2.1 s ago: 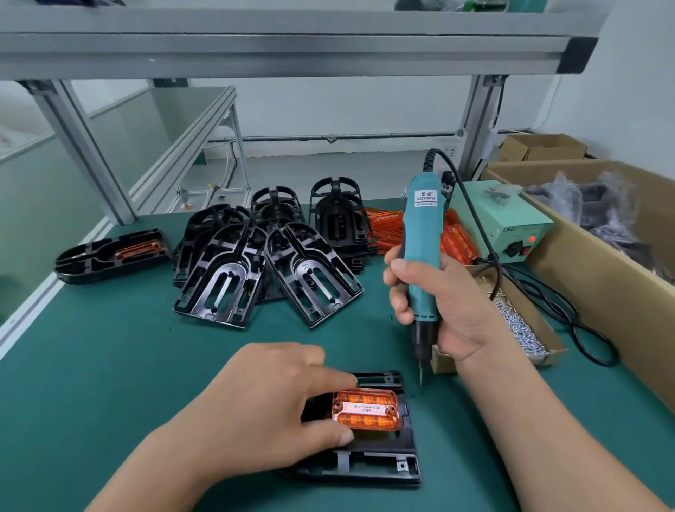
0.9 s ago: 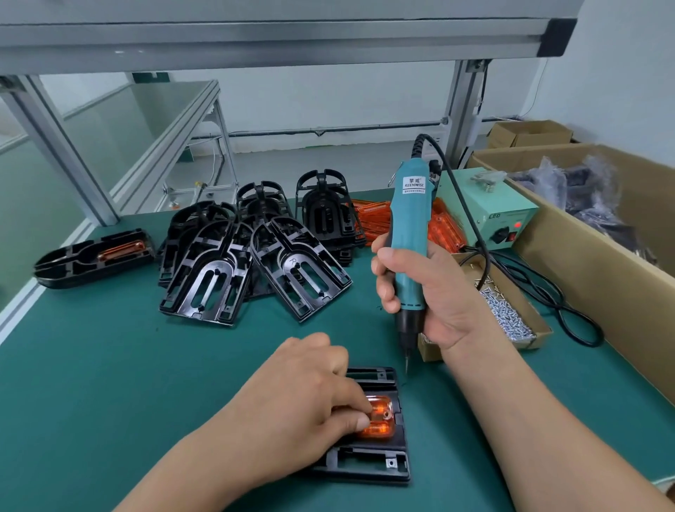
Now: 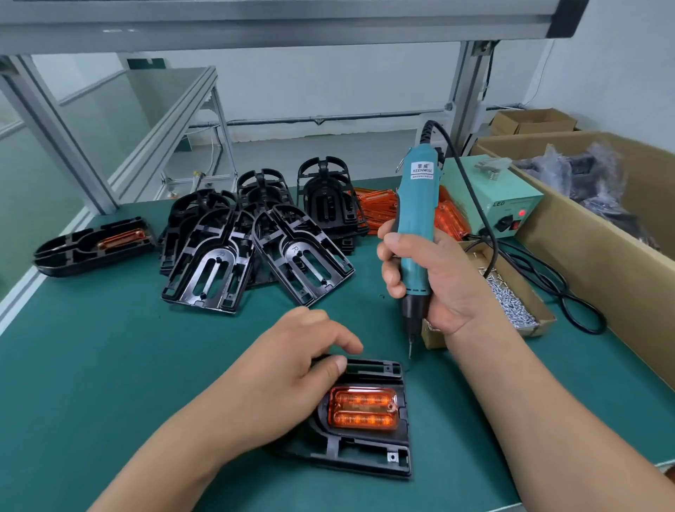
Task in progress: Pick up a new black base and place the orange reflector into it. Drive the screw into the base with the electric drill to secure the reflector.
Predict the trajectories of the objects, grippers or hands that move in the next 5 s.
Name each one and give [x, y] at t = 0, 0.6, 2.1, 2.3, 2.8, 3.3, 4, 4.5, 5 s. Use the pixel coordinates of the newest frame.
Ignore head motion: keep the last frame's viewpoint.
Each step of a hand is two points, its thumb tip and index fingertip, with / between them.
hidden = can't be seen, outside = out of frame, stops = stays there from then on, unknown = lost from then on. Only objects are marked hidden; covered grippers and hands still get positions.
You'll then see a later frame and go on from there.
teal electric screwdriver: [417, 232] [417, 233] [396, 243] [398, 245] [425, 231] [451, 236] [461, 234] stops
black plastic base: [333, 419] [334, 421] [312, 400] [314, 401] [320, 409] stops
orange reflector: [363, 408] [363, 409] [338, 383] [339, 384] [347, 398] stops
left hand: [343, 360]/[359, 353] [363, 389]/[349, 354] [334, 368]/[328, 334] [336, 367]/[329, 331] [277, 309]/[309, 289] [333, 316]/[334, 322] [350, 335]/[367, 323] stops
right hand: [384, 243]/[382, 235] [393, 231]/[377, 232] [365, 249]/[373, 251] [367, 246]/[373, 248] [400, 221]/[399, 219] [428, 215]/[423, 218] [442, 209]/[432, 209] stops

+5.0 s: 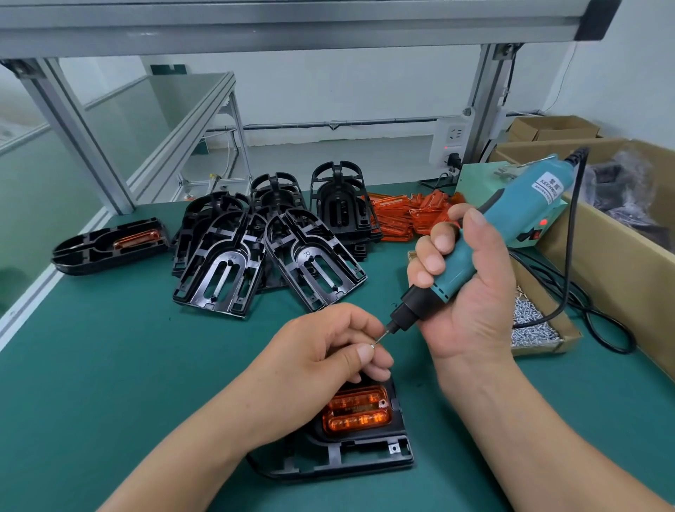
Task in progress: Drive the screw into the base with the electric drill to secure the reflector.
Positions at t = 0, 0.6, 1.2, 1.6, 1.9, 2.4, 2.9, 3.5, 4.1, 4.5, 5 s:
teal electric screwdriver: [480, 242] [462, 241] [457, 243] [421, 251] [411, 252] [367, 272] [358, 282] [525, 218] [576, 232] [588, 236] [590, 238]
small silver screw: [374, 344] [372, 341] [382, 364] [388, 392] [385, 398] hidden hidden [384, 402] stops
left hand: [357, 345]/[378, 335] [356, 343]/[376, 328] [355, 354]/[372, 310] [364, 397]/[369, 340] [365, 396]/[368, 343] [368, 396]/[365, 373] [367, 397]/[363, 369] [372, 384]/[370, 342] [463, 313]/[457, 312] [470, 333]/[459, 320] [467, 309]/[468, 316]
right hand: [459, 216]/[451, 218] [444, 216]/[431, 217] [428, 221]/[424, 225] [381, 255]/[374, 250] [370, 268]/[366, 260] [318, 326]/[317, 304] [319, 343]/[311, 313] [518, 193]/[490, 198] [579, 201]/[559, 206] [591, 204]/[574, 212] [585, 207]/[577, 214]

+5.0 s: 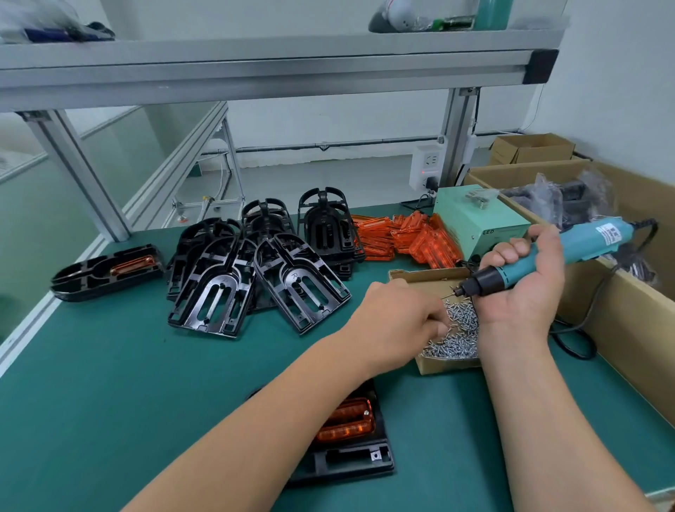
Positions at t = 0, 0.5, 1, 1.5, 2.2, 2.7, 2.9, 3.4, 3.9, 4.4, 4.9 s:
teal electric screwdriver: [543, 255] [477, 252] [415, 245] [410, 251] [410, 251] [409, 252] [408, 252] [407, 255] [404, 261] [403, 266] [391, 261]
small silver screw: hidden [326, 312] [328, 326] [331, 338] [328, 338] [331, 341] [330, 340] [332, 343] [333, 343] [334, 346] [324, 367]
left hand: [440, 323]/[442, 329] [319, 318]/[328, 311] [317, 329]/[329, 318] [326, 341]/[335, 331] [323, 339]/[331, 330] [324, 347]/[331, 336] [325, 347]/[331, 333] [327, 346]/[337, 329] [328, 347]/[335, 330] [328, 348]/[340, 324] [303, 342]/[306, 349]
right hand: [538, 228]/[531, 235] [466, 226]/[458, 231] [398, 220]/[395, 225] [390, 228]/[387, 232] [401, 224]/[387, 233] [397, 226]/[385, 234] [393, 226]/[383, 237] [395, 228]/[383, 236] [392, 233]/[385, 247] [386, 239]/[384, 249] [369, 241]/[364, 246]

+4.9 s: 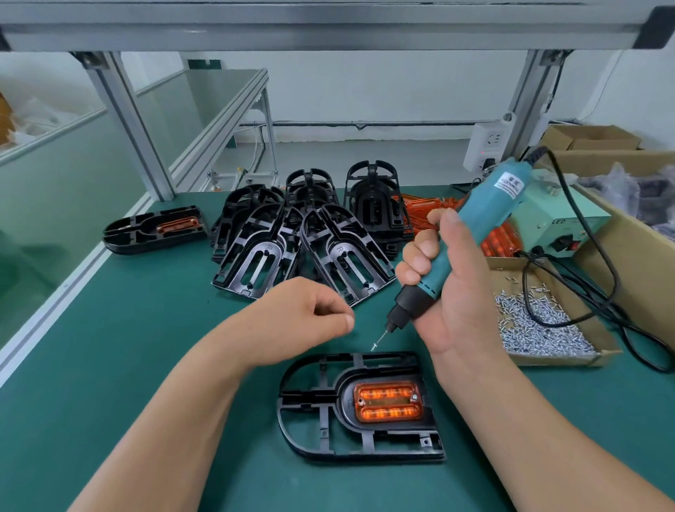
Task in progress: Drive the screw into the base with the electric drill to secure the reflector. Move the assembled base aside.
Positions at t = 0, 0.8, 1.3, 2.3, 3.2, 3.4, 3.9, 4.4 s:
teal electric screwdriver: [461, 241] [404, 252] [370, 263] [377, 274] [529, 222] [524, 225] [528, 229] [510, 228]
black plastic base: [360, 406] [358, 412] [356, 413] [360, 409] [367, 410] [393, 422] [309, 313] [150, 230]
orange reflector: [388, 402] [388, 402] [388, 402] [388, 402] [402, 399] [409, 406] [334, 304] [170, 224]
small silver screw: [374, 346] [358, 398] hidden hidden hidden hidden hidden hidden
left hand: [352, 318]/[353, 326] [361, 362]/[340, 365] [346, 362]/[345, 357] [345, 357]/[342, 364] [419, 435]/[388, 364] [413, 452]/[398, 360] [351, 362]/[333, 295] [183, 254]/[169, 227]
right hand: [437, 216]/[430, 222] [359, 266]/[350, 260] [323, 301]/[312, 286] [329, 310]/[323, 321] [534, 191]/[503, 192] [526, 196]/[504, 198] [526, 197]/[509, 202] [508, 197]/[490, 201]

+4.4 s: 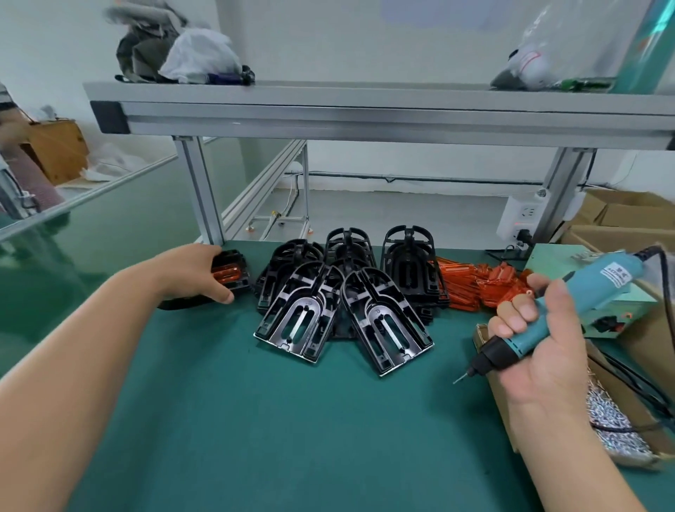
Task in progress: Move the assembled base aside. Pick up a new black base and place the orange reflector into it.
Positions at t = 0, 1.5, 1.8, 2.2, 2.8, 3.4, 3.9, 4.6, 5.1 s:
teal electric screwdriver: [554, 310] [548, 309] [550, 311] [558, 310] [560, 312] [559, 314] [558, 317] [578, 367] [579, 370]
black plastic base: [386, 320] [386, 320] [413, 324] [424, 342] [456, 415] [434, 408] [427, 410] stops
left hand: [233, 302]/[223, 276] [348, 311]/[340, 323] [367, 317]/[344, 318] [395, 341]/[357, 314] [414, 423]/[381, 347] [443, 443]/[396, 348] [410, 397]/[380, 337] [405, 394]/[378, 341] [410, 395]/[381, 343]
right hand: [551, 280]/[533, 282] [537, 279]/[521, 280] [532, 280]/[516, 280] [540, 279]/[525, 280] [546, 280]/[528, 282] [558, 280]/[530, 284] [558, 280]/[526, 293] [541, 348]/[574, 371] [538, 352]/[581, 347]

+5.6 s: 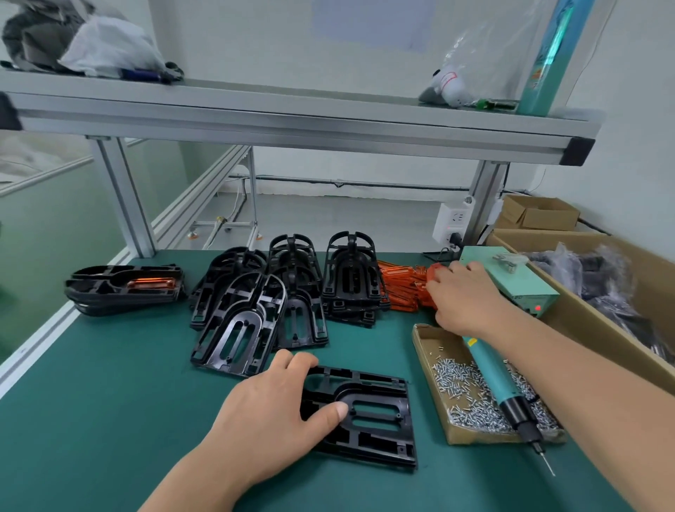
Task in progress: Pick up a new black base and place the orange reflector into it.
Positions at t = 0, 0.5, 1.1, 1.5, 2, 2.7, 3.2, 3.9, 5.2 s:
black plastic base: [353, 415] [350, 419] [340, 423] [324, 435] [325, 445] [326, 445] [327, 446] [326, 448] [320, 457]
orange reflector: hidden [428, 286] [401, 315] [355, 358] [341, 376] [341, 429] [340, 431] [346, 428] [345, 446]
left hand: [346, 401]/[319, 352] [330, 388]/[313, 362] [311, 387]/[308, 371] [296, 397]/[290, 390] [309, 375]/[321, 352] [322, 395]/[317, 371] [339, 413]/[315, 370] [317, 381]/[314, 380] [309, 390]/[294, 400]
right hand: [442, 305]/[436, 292] [443, 291]/[443, 294] [420, 297]/[407, 295] [376, 342]/[368, 354] [363, 359]/[361, 373] [356, 416]/[362, 411] [351, 428]/[345, 409] [355, 449]/[352, 417] [361, 404]/[359, 404]

